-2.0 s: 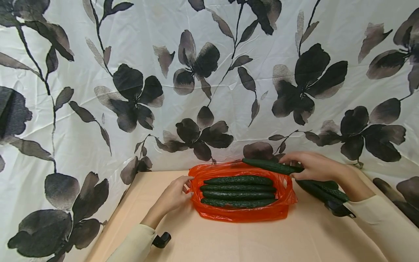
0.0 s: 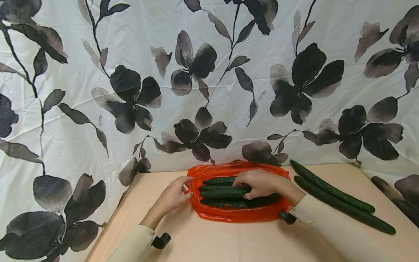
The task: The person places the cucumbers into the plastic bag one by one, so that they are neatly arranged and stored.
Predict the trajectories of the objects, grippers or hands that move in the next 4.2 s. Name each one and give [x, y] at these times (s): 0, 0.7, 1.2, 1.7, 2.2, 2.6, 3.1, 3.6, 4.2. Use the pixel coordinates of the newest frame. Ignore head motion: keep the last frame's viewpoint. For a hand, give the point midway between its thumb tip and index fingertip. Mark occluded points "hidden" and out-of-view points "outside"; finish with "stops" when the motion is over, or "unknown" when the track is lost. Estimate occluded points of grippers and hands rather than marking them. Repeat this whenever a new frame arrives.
right hand: [238, 194] [242, 196] [258, 188] [278, 181] [297, 176] [310, 175] [321, 180] [326, 188] [331, 193]

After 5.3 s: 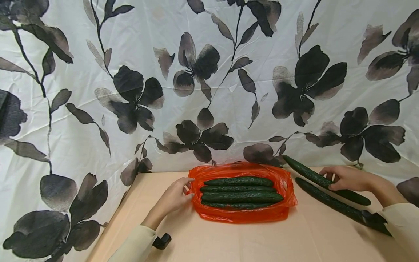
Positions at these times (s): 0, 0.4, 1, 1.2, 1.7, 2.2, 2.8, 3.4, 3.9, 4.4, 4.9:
dark green cucumber: [325, 183] [317, 178] [303, 172] [296, 170] [279, 168] [263, 170] [248, 175] [238, 180] [240, 183] [239, 186] [238, 187]
right hand: [324, 184] [317, 179] [305, 174] [299, 173] [284, 169] [269, 171] [253, 177] [243, 180] [244, 185] [243, 188] [250, 186]

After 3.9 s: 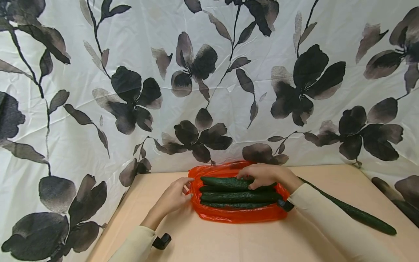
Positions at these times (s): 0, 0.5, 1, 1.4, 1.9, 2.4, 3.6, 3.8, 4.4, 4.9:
right hand: [242, 185] [241, 188] [249, 187] [264, 181] [281, 177] [297, 181] [329, 199] [333, 201] [336, 206] [338, 210]

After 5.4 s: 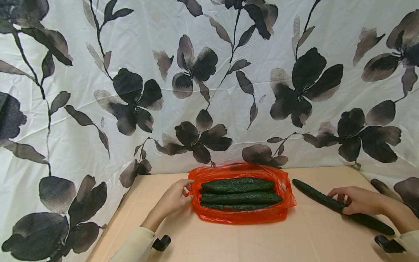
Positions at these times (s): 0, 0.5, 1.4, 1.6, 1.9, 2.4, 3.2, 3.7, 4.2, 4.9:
long dark green cucumber: [342, 207] [336, 198] [316, 178] [308, 174] [297, 170] [278, 166] [254, 167] [241, 170] [234, 173] hidden
right hand: [337, 206] [332, 198] [313, 179] [307, 175] [296, 171] [281, 167] [257, 168] [243, 171] [235, 174] unknown

